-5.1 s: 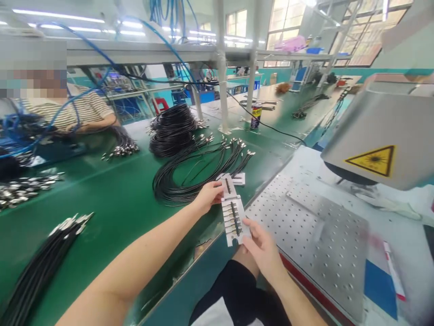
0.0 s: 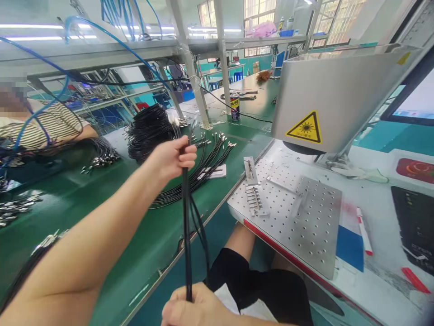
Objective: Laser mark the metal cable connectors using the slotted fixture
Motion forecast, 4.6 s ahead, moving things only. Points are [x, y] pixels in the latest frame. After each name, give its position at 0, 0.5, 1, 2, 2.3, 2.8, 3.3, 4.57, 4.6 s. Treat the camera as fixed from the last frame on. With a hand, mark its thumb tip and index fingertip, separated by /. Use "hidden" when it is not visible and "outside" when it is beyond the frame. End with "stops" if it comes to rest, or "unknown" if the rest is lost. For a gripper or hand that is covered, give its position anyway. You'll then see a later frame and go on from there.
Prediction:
small bunch of black cables with metal connectors: [189, 244] [100, 203] [150, 202] [158, 197] [157, 197] [159, 196] stops
left hand: [188, 138]/[186, 143] [224, 205]/[223, 206] [242, 206]/[238, 215] [237, 191]/[239, 193] [244, 189]/[246, 191] [243, 191]/[249, 190] [244, 194]/[240, 196] [244, 196]/[249, 193] [244, 195]/[249, 193]
right hand: [162, 315]/outside [247, 227]/[240, 222] [259, 204]/[253, 200] [272, 195]/[255, 188] [271, 192]/[255, 189] [269, 193]/[256, 190] [275, 194]/[261, 187] [271, 198]/[258, 193] [271, 198]/[258, 193]

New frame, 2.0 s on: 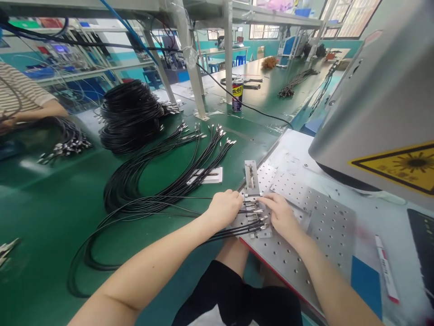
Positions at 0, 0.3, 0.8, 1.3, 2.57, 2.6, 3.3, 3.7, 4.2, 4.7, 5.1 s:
small bunch of black cables with metal connectors: [129, 211] [129, 211] [132, 209] [130, 211] [136, 210] [135, 210] [139, 207] [141, 205] [139, 206] stops
left hand: [235, 204]/[236, 206] [242, 203]/[244, 203] [241, 205]/[249, 203] [242, 209]/[237, 211] [243, 211]/[249, 207] [243, 211]/[248, 208] [242, 202]/[241, 206] [244, 206]/[244, 210] [246, 206]/[246, 210] [247, 204]/[246, 206] [247, 210]/[246, 212]
right hand: [276, 211]/[256, 201] [275, 209]/[256, 202] [272, 209]/[257, 202] [279, 211]/[263, 200] [274, 215]/[259, 207] [274, 215]/[259, 206] [272, 215]/[256, 202] [269, 212]/[258, 201] [269, 216]/[255, 201] [276, 219]/[259, 201] [273, 220]/[258, 206]

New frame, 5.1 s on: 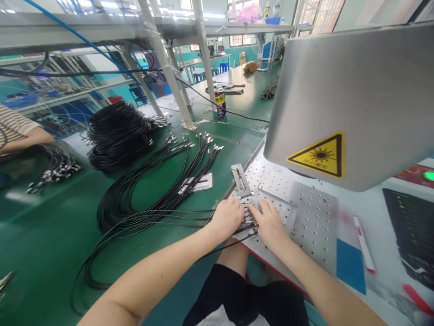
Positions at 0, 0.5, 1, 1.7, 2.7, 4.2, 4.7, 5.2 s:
left hand: [238, 210]/[238, 212] [238, 209]/[239, 213] [237, 209]/[237, 213] [239, 209]/[240, 210] [235, 212]/[237, 214] [237, 217]/[236, 220] [242, 221]/[248, 215] [247, 225]/[243, 224]
right hand: [263, 216]/[249, 205] [261, 215]/[249, 204] [259, 214]/[249, 204] [261, 211]/[249, 200] [276, 215]/[259, 202] [280, 220]/[264, 210] [279, 222]/[258, 212] [281, 221]/[261, 208]

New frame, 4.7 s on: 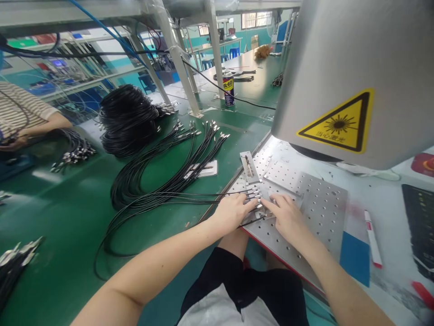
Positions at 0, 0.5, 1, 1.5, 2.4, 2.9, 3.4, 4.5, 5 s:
small bunch of black cables with metal connectors: [142, 203] [140, 206] [141, 203] [145, 198] [142, 204] [144, 202] [150, 196] [145, 200] [144, 200]
left hand: [246, 208]/[252, 202] [250, 212]/[246, 211] [247, 208]/[245, 213] [250, 211]/[256, 206] [237, 212]/[239, 218] [246, 215]/[245, 217] [250, 217]/[258, 211] [242, 204]/[246, 207] [244, 204]/[248, 208]
right hand: [283, 211]/[262, 201] [285, 210]/[265, 197] [285, 212]/[264, 201] [282, 214]/[263, 206] [289, 211]/[271, 203] [286, 221]/[264, 209] [279, 219]/[265, 210] [272, 209]/[262, 199] [270, 210]/[260, 199]

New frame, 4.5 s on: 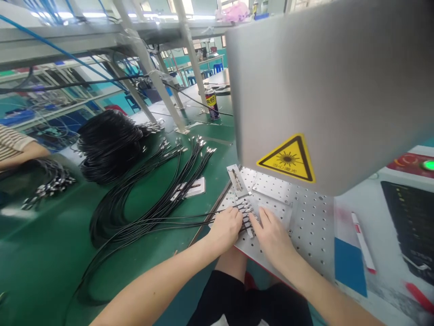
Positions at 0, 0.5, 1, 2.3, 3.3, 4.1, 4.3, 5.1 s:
small bunch of black cables with metal connectors: [125, 233] [124, 233] [118, 236] [121, 234] [118, 231] [122, 234] [124, 234] [115, 237]
right hand: [262, 223]/[252, 213] [261, 224]/[251, 213] [273, 228]/[254, 212] [256, 221]/[251, 209] [256, 223]/[252, 213] stops

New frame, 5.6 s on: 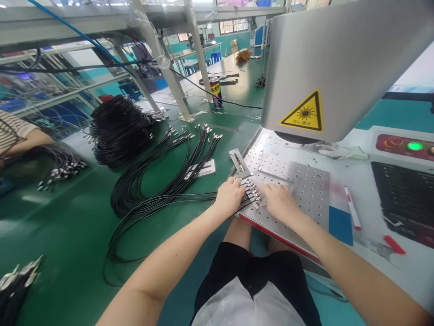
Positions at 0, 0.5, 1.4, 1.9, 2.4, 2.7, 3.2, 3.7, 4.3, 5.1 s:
slotted metal fixture with hinged lid: [248, 184] [247, 183] [248, 183] [248, 186] [249, 185] [249, 185] [248, 185] [251, 185] [251, 182] [254, 192]
left hand: [240, 192]/[240, 194] [239, 192]/[239, 196] [247, 193]/[247, 193] [255, 204]/[254, 199] [251, 204]/[253, 193] [252, 204]/[253, 195] [260, 207]/[255, 186] [259, 197]/[255, 185] [257, 192]/[255, 187] [242, 186]/[247, 181]
right hand: [271, 197]/[257, 187] [260, 195]/[254, 186] [260, 196]/[252, 188] [274, 203]/[260, 195] [273, 195]/[255, 186] [267, 191]/[254, 188] [263, 196]/[255, 188] [259, 169]/[248, 165] [236, 152]/[233, 145] [264, 209]/[261, 205]

